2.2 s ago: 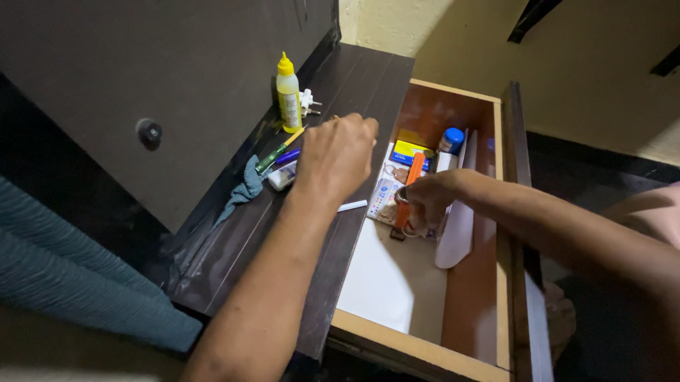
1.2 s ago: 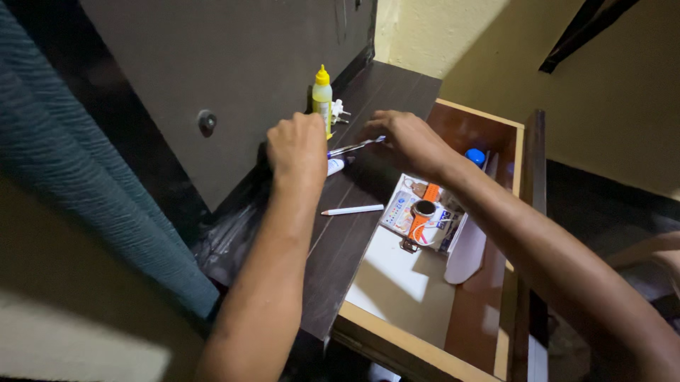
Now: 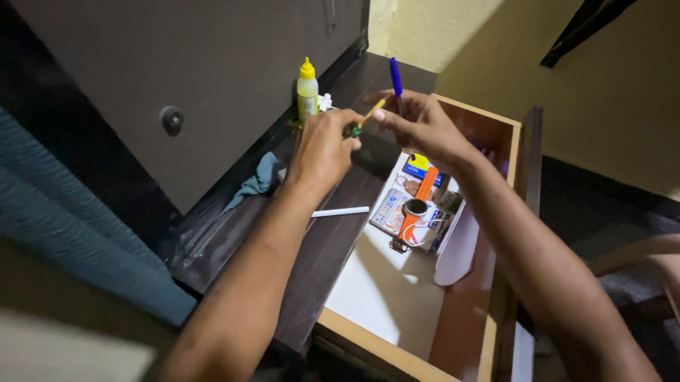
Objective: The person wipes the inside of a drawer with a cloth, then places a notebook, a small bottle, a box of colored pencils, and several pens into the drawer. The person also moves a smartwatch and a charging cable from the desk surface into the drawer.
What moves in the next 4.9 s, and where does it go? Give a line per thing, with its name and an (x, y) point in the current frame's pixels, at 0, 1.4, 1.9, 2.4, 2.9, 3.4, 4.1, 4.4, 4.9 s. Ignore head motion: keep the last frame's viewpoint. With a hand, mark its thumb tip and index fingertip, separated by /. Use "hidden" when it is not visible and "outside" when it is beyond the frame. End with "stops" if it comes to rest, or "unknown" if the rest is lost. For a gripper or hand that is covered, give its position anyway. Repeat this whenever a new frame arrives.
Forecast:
blue-capped ballpoint pen: (398, 90) (403, 89) (399, 81) (389, 79) (390, 93) (423, 115) (507, 110) (458, 103) (434, 99)
green and yellow paintbrush: (367, 117) (411, 137) (412, 111) (413, 77) (423, 62) (453, 80) (526, 106) (468, 103) (436, 103)
white tube with blue cap: hidden (307, 26) outside (396, 39) (410, 23) (429, 67) (469, 123) (431, 113) hidden
yellow-capped glue bottle: (307, 93) (307, 93) (325, 104) (342, 114) (373, 146) (407, 168) (469, 168) (438, 151) hidden
left hand: (360, 139)/(362, 117) (329, 109)/(315, 94) (327, 95)/(319, 42) (356, 125)/(342, 84) (369, 143)/(366, 78) (411, 179)/(401, 83) (430, 160)/(415, 87) (408, 155)/(410, 125) (404, 152)/(402, 130)
right hand: (379, 113)/(372, 108) (394, 93)/(392, 115) (389, 94)/(382, 110) (361, 125)/(361, 83) (367, 144)/(359, 105) (404, 151)/(403, 134) (484, 140)/(489, 142) (442, 126)/(454, 128) (422, 123)/(426, 121)

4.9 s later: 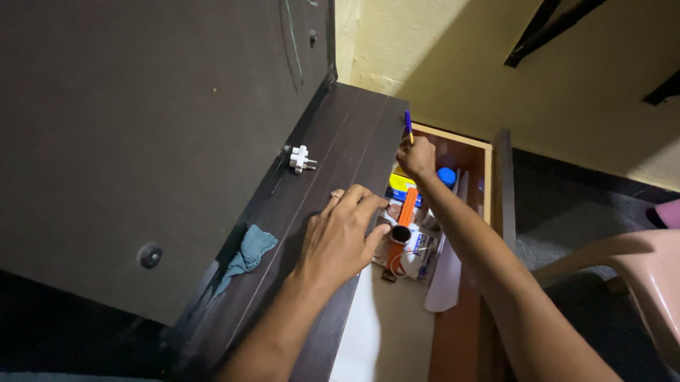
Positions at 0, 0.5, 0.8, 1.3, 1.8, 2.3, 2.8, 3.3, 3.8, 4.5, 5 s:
blue-capped ballpoint pen: (409, 127) (412, 130) (412, 133) (420, 150) (437, 165) (344, 191) (338, 224) (409, 159) (404, 183) (397, 182) hidden
green and yellow paintbrush: (411, 139) (413, 141) (412, 145) (424, 187) (425, 197) (414, 206) (402, 217) (389, 229) hidden hidden hidden
white pencil: (340, 288) (340, 288) (340, 288) (340, 288) (340, 288) (340, 288) (336, 252) (385, 189) hidden hidden hidden
left hand: (387, 228)/(383, 205) (381, 230)/(375, 205) (380, 229)/(375, 207) (377, 231)/(373, 210) (370, 225)/(370, 214) (276, 191)/(286, 175) (266, 185)/(283, 172) (379, 220)/(371, 212) (375, 224)/(369, 213) (375, 229)/(368, 222) (374, 229)/(367, 224)
right hand: (400, 151)/(403, 148) (398, 158)/(404, 153) (398, 162)/(400, 159) (415, 154)/(410, 162) (441, 170)/(429, 173) (335, 239)/(331, 237) (342, 259)/(336, 244) (394, 182)/(381, 183) (405, 200)/(409, 206) (392, 200)/(390, 208) (354, 222)/(356, 221)

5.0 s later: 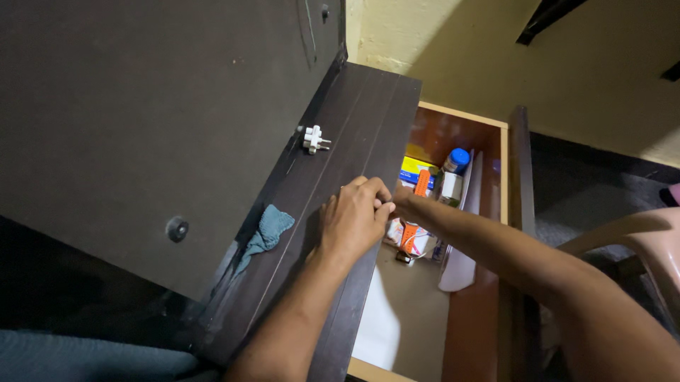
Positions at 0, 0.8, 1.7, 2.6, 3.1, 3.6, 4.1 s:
white plug adapter: (314, 139) (314, 139) hidden (426, 182) (421, 168) (418, 158) (426, 155)
left hand: (391, 205)/(384, 201) (375, 194)/(372, 184) (352, 169)/(344, 138) (406, 192)/(401, 158) (403, 189)/(400, 152) (408, 184)/(399, 150) (401, 172)/(403, 150)
right hand: (366, 204)/(368, 203) (409, 201)/(400, 194) (430, 207)/(425, 199) (424, 191)/(414, 178) (415, 162)/(414, 157) (423, 164)/(409, 160) (391, 189)/(388, 184)

